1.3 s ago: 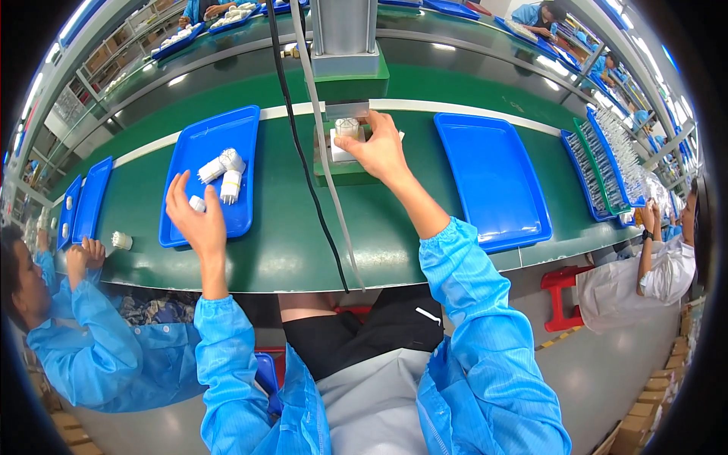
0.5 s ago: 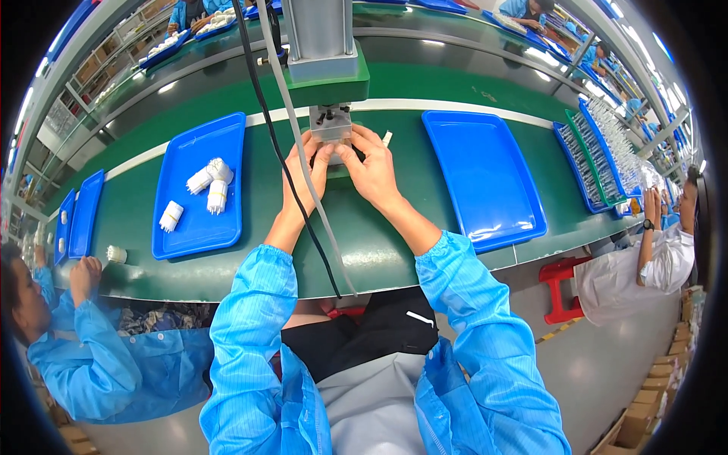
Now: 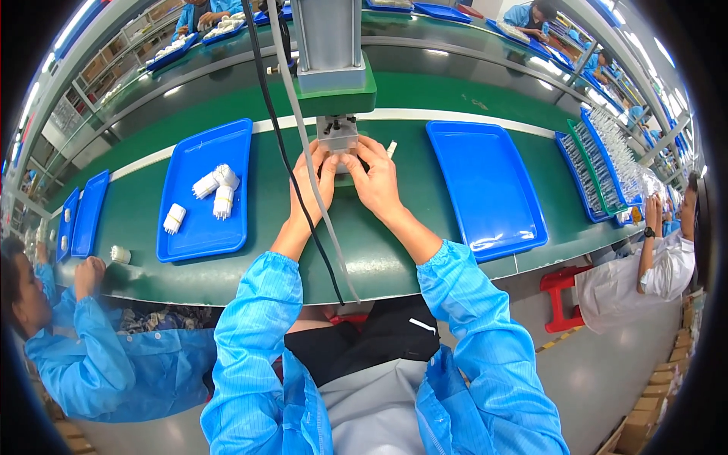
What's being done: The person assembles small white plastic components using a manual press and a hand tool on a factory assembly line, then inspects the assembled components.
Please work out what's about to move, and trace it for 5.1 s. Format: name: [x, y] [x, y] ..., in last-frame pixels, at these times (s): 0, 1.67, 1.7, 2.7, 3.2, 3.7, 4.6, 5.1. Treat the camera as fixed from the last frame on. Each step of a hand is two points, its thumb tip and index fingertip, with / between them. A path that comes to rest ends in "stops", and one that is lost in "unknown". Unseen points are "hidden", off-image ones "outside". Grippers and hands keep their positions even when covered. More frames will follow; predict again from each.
white cylindrical component with yellow band: [339, 158] [339, 145] [336, 148] [341, 206] [305, 205] [265, 250] [292, 310] [277, 309]
tape-wrapped pointed hand tool: [391, 150] [391, 150] [391, 150] [391, 150] [391, 150] [386, 162] [410, 205] [411, 231]
left hand: [335, 156]/[333, 143] [332, 157]/[330, 146] [329, 158]/[328, 147] [349, 218]/[337, 194] [298, 213]/[291, 197] [254, 265]/[271, 233] [279, 323]/[304, 270] [243, 320]/[276, 263]
right hand: [344, 155]/[348, 140] [344, 156]/[349, 141] [342, 157]/[347, 142] [349, 220]/[345, 194] [360, 232]/[361, 195] [385, 157]/[394, 148] [405, 203]/[401, 203] [405, 223]/[400, 219]

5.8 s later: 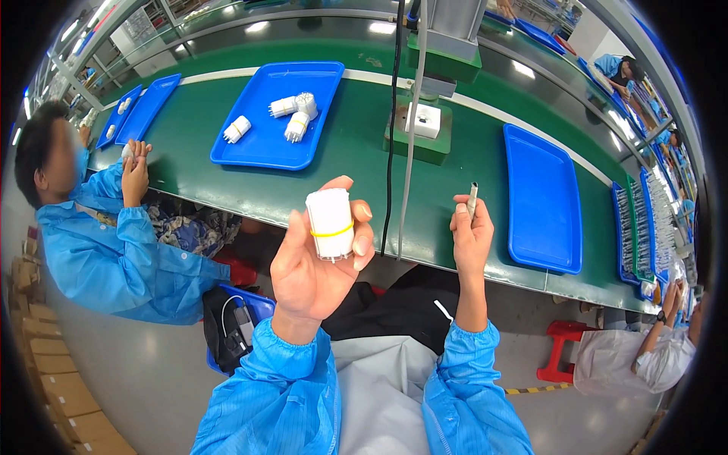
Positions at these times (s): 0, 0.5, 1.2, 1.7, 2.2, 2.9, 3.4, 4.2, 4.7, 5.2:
white cylindrical component with yellow band: [331, 224] [315, 224] [327, 209] [387, 238] [375, 258] [346, 250] [346, 252] [314, 239] [308, 236] [318, 254]
tape-wrapped pointed hand tool: [472, 204] [471, 203] [478, 206] [489, 224] [453, 226] [401, 229] [407, 240] [462, 234] stops
left hand: [292, 210]/[345, 177] [280, 212]/[340, 177] [286, 211]/[334, 176] [403, 257]/[398, 221] [395, 275]/[392, 234] [369, 262]/[358, 230] [363, 261]/[367, 236] [308, 248]/[334, 213] [318, 258]/[321, 211] [347, 272]/[327, 227]
right hand: [461, 204]/[454, 201] [461, 204]/[455, 200] [466, 207]/[462, 200] [530, 190]/[501, 239] [505, 217]/[461, 261] [450, 197]/[414, 243] [471, 218]/[425, 256] [493, 206]/[472, 237] [469, 207]/[459, 238] [468, 208]/[458, 239]

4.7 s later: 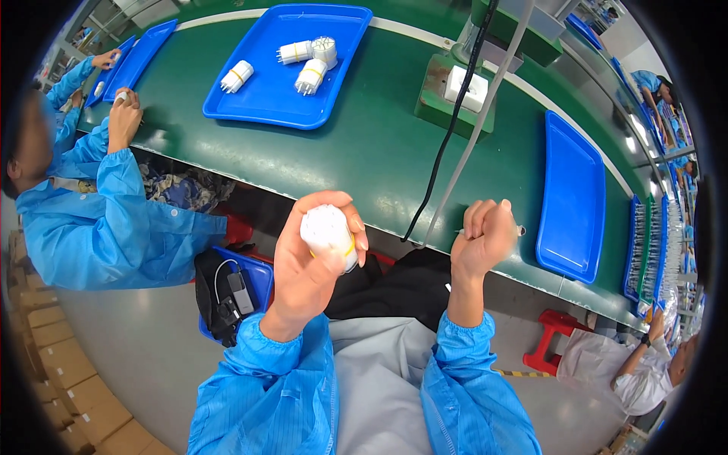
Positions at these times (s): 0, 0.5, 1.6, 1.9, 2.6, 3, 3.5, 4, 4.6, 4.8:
white cylindrical component with yellow band: [328, 235] [338, 255] [250, 70] [241, 62] [204, 103] stops
white cylindrical component with yellow band: [295, 52] [295, 52] [295, 52] [295, 52] [291, 44] [285, 48] [340, 151] [386, 226] [403, 252] [403, 244]
tape-wrapped pointed hand tool: [494, 231] [494, 233] [499, 234] [499, 234] [499, 233] [499, 235] [499, 234] [508, 260] [486, 262] [486, 253]
left hand: [337, 259]/[342, 192] [368, 271]/[351, 220] [254, 86]/[243, 63] [239, 79]/[228, 59] [290, 57]/[287, 35] [295, 70]/[280, 38] [332, 167]/[334, 119] [409, 247]/[413, 207] [424, 269]/[428, 233] [422, 260]/[423, 229]
right hand: [508, 201]/[490, 233] [507, 203]/[489, 233] [501, 204]/[480, 233] [498, 204]/[479, 233] [497, 204]/[476, 232] [496, 205]/[477, 234] [499, 205]/[479, 233] [583, 235]/[529, 274] [560, 250]/[495, 272] [548, 238]/[486, 262]

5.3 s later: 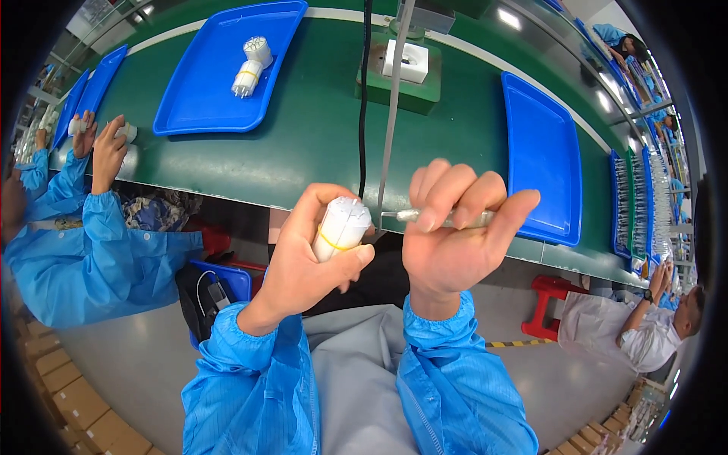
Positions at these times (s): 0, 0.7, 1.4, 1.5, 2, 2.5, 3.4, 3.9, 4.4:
white cylindrical component with yellow band: [341, 229] [336, 227] [317, 218] [318, 221] [318, 220] [322, 228] [322, 229] stops
tape-wrapped pointed hand tool: [444, 217] [422, 224] [428, 211] [425, 212] [423, 214] [421, 217] [416, 218] [429, 213] [421, 233]
left hand: [370, 248]/[359, 203] [361, 240]/[353, 200] [338, 226]/[332, 189] [340, 232]/[332, 193] [339, 236]/[338, 192] [354, 246]/[337, 205] [346, 246]/[350, 214] [349, 243]/[332, 198] [345, 246]/[333, 207]
right hand: [537, 200]/[466, 225] [485, 195]/[416, 220] [479, 179]/[433, 205] [477, 179]/[432, 207] unknown

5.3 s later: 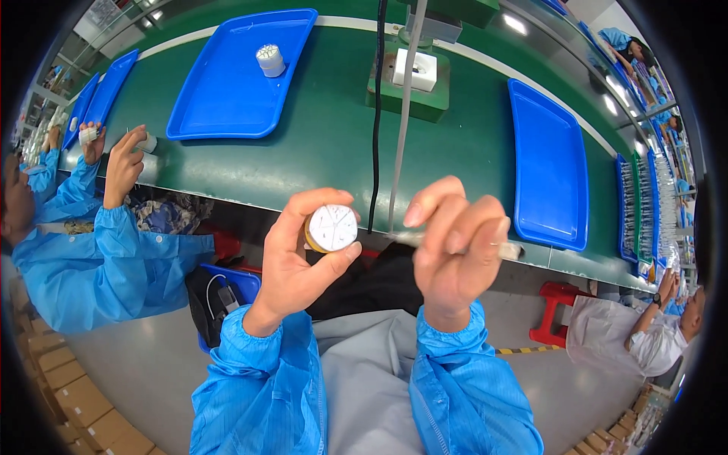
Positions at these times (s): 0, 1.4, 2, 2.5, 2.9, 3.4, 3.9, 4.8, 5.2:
white cylindrical component with yellow band: [332, 227] [302, 233] [188, 100] [181, 102] [181, 102] [181, 102] [181, 102] hidden hidden
white cylindrical component with yellow band: [271, 60] [271, 60] [271, 60] [267, 55] [259, 66] [285, 146] [306, 179] [332, 201] [374, 227]
tape-wrapped pointed hand tool: [455, 245] [433, 230] [460, 186] [459, 190] [465, 193] [478, 205] [479, 208] [477, 210] [505, 235]
left hand: [354, 242]/[341, 199] [340, 237]/[323, 208] [194, 106]/[181, 93] [273, 67]/[267, 40] [263, 78]/[255, 60] [263, 160]/[302, 118] [319, 197]/[329, 143] [352, 215]/[354, 164] [394, 250]/[399, 211]
right hand: [495, 228]/[456, 241] [399, 222]/[400, 232] [439, 173]/[443, 190] [437, 177]/[441, 194] [447, 181]/[446, 206] [465, 182]/[456, 219] [465, 182]/[456, 219] [463, 184]/[455, 219] [553, 207]/[503, 250]

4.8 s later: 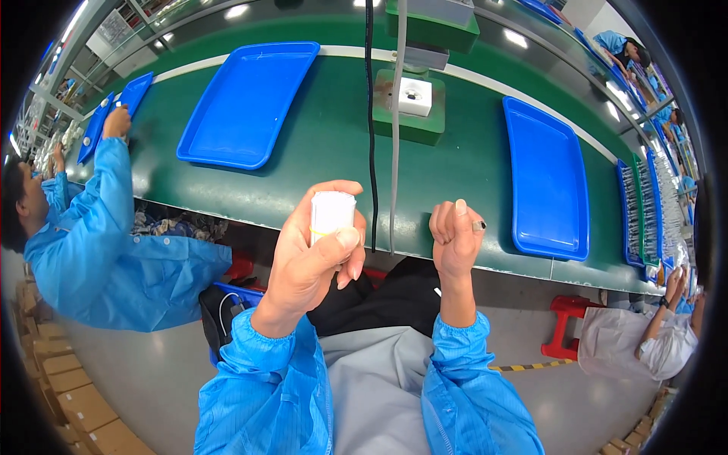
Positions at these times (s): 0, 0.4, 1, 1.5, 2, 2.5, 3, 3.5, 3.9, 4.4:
white cylindrical component with yellow band: [332, 220] [370, 243] [380, 255] [375, 251] [374, 252] [373, 243] [366, 251] [338, 239] [318, 228] [317, 241]
tape-wrapped pointed hand tool: [474, 226] [495, 247] [467, 248] [458, 237] [454, 245] [459, 236] [446, 246] [476, 231] [469, 217] [466, 223]
left hand: [352, 233]/[355, 187] [392, 264]/[398, 230] [401, 277]/[406, 247] [397, 271]/[399, 249] [393, 269]/[398, 243] [389, 260]/[392, 224] [389, 270]/[381, 231] [361, 255]/[353, 214] [334, 233]/[328, 193] [348, 255]/[319, 205]
right hand: [460, 202]/[455, 237] [540, 217]/[493, 261] [523, 218]/[474, 267] [489, 201]/[454, 249] [503, 214]/[459, 257] [507, 203]/[471, 246] [492, 214]/[452, 258] [521, 201]/[490, 241] [455, 190]/[451, 222] [448, 196]/[450, 229]

